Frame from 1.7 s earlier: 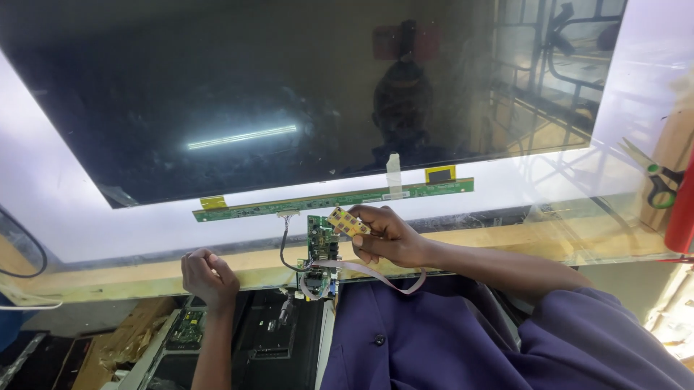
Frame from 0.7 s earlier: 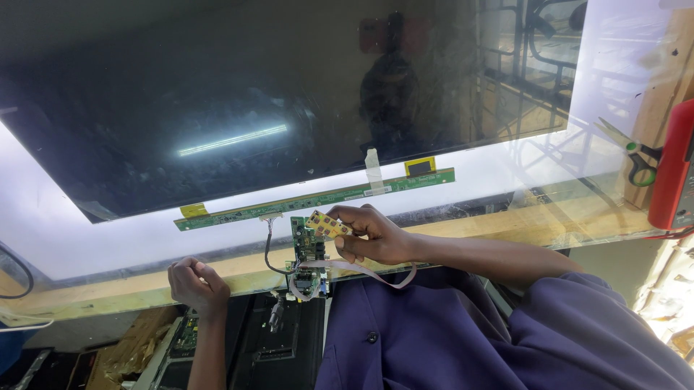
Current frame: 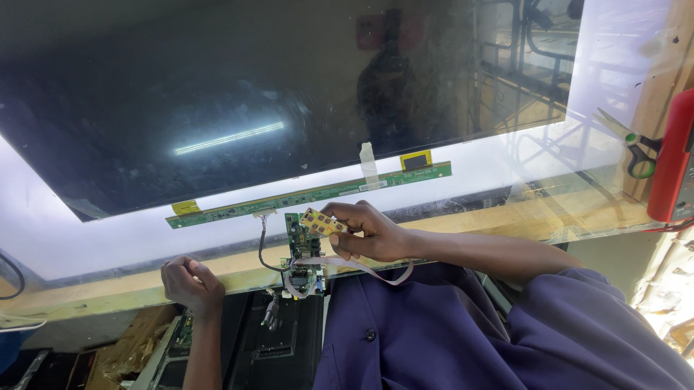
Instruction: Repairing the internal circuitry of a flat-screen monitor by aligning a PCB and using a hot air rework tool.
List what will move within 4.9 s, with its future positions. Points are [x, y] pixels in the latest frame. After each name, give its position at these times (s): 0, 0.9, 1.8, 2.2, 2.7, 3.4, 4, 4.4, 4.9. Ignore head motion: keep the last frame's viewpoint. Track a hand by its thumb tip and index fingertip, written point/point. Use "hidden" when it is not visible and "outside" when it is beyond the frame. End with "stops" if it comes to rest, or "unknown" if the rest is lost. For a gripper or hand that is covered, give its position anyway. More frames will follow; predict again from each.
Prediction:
small yellow button board with ribbon cable: [323, 223] [323, 222] [331, 217] [332, 215] [321, 256] [418, 217] [492, 188] stops
long green PCB strip: [310, 195] [310, 195] [310, 195] [310, 195] [310, 195] [310, 195] [299, 198] stops
left hand: [189, 263]/[193, 265] [190, 262]/[193, 265] [191, 260]/[195, 263] [189, 263]/[194, 266] [183, 265]/[190, 265] [191, 265]/[194, 268] [190, 266]/[194, 268] [190, 266]/[194, 269] [171, 246]/[192, 244]
right hand: [329, 236]/[313, 234] [329, 236]/[313, 233] [335, 232]/[318, 231] [337, 232]/[320, 230] [322, 262]/[345, 257] [461, 199]/[437, 190] [427, 194]/[405, 168] [425, 193]/[404, 167] [420, 197]/[398, 180]

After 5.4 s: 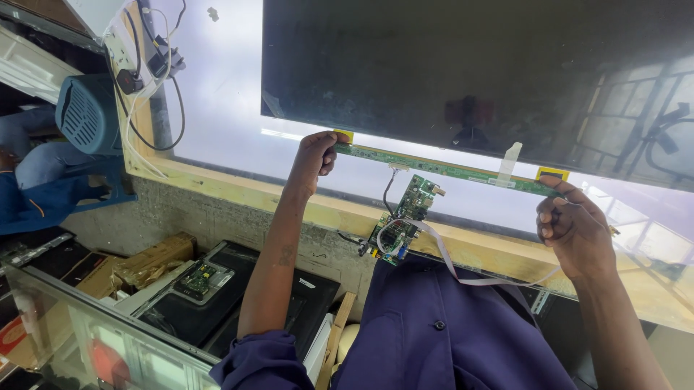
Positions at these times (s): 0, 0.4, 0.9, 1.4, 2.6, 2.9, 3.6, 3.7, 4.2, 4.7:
left hand: [334, 136]/[348, 141] [335, 138]/[344, 140] [327, 138]/[338, 136] [331, 151]/[340, 143] [330, 203]/[339, 195] [330, 203]/[339, 194] [330, 202]/[337, 194] [330, 202]/[337, 194] [378, 174]/[383, 168] [388, 170]/[389, 164]
right hand: [558, 203]/[543, 184] [556, 209]/[546, 185] [591, 236]/[578, 215] [588, 255]/[578, 233] [512, 239]/[497, 225] [508, 240]/[493, 225] [497, 236]/[484, 222] stops

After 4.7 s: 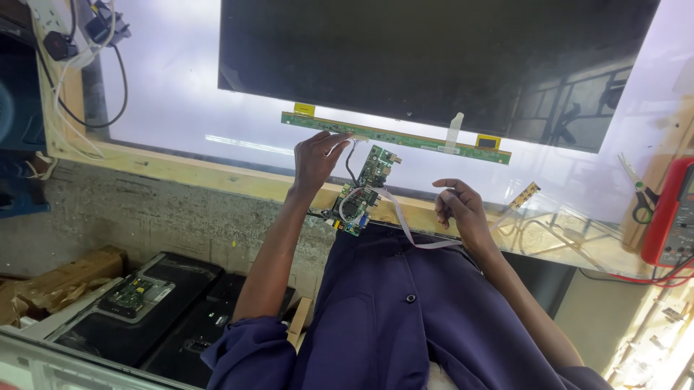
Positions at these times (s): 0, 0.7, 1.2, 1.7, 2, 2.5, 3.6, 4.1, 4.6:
right hand: [446, 194]/[433, 184] [444, 195]/[433, 187] [460, 200]/[451, 189] [588, 214]/[607, 203] [667, 223]/outside [663, 213]/outside outside outside outside

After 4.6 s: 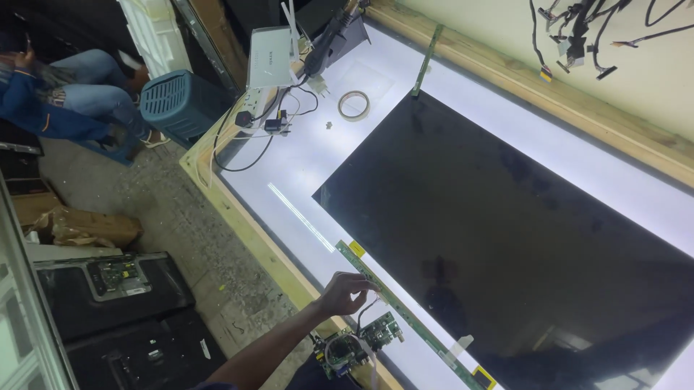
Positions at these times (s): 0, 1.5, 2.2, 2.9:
clear bottle with green cap: hidden [339, 346] [300, 354] [309, 345]
left hand: [367, 290]/[379, 291] [283, 382]/[303, 368] outside/[283, 382] [284, 383]/[291, 374]
right hand: [502, 178]/[508, 180] [351, 387]/[339, 351] [318, 371]/[305, 352] [322, 366]/[304, 355]

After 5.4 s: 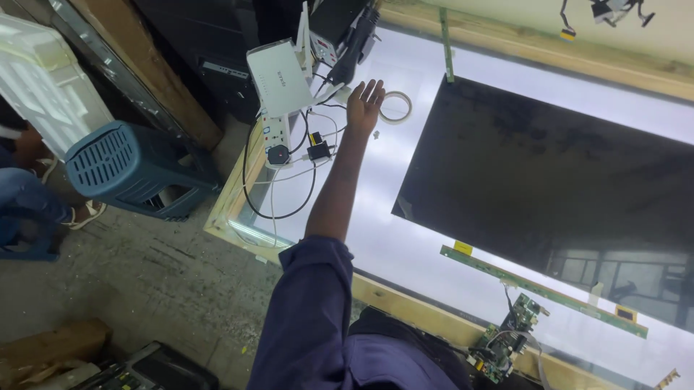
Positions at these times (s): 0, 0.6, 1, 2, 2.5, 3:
white router with antennas: [280, 78] [264, 78] [273, 79] [224, 70] [214, 85] [216, 92]
black hot air gun: [356, 48] [356, 48] [356, 48] [363, 43] [356, 43] [367, 70]
left hand: [364, 81]/[366, 80] [248, 100]/[251, 110] [263, 86]/[261, 94] [206, 77]/[214, 82] [198, 93]/[206, 95] [198, 96]/[210, 100]

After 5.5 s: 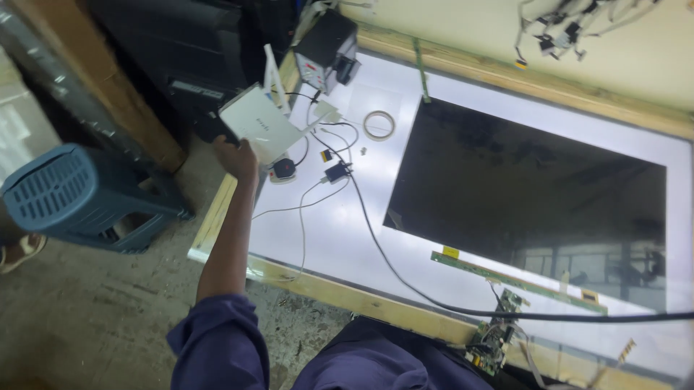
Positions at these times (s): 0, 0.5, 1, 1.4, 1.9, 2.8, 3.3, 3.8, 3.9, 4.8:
black hot air gun: hidden [584, 229] [599, 278] [595, 270] [637, 282] [649, 286] [660, 292] stops
thin metal pick tool: hidden hidden [603, 310] [600, 346] [662, 333] [648, 328] [641, 325] [632, 308] [629, 306] [624, 308]
left hand: [246, 141]/[229, 138] [487, 309]/[489, 312] [576, 316]/[558, 276] [584, 290]/[566, 264] [629, 288]/[610, 268] [647, 298]/[624, 274] [656, 298]/[640, 280] [655, 300]/[636, 280] [656, 300]/[637, 280] [661, 299]/[654, 290]

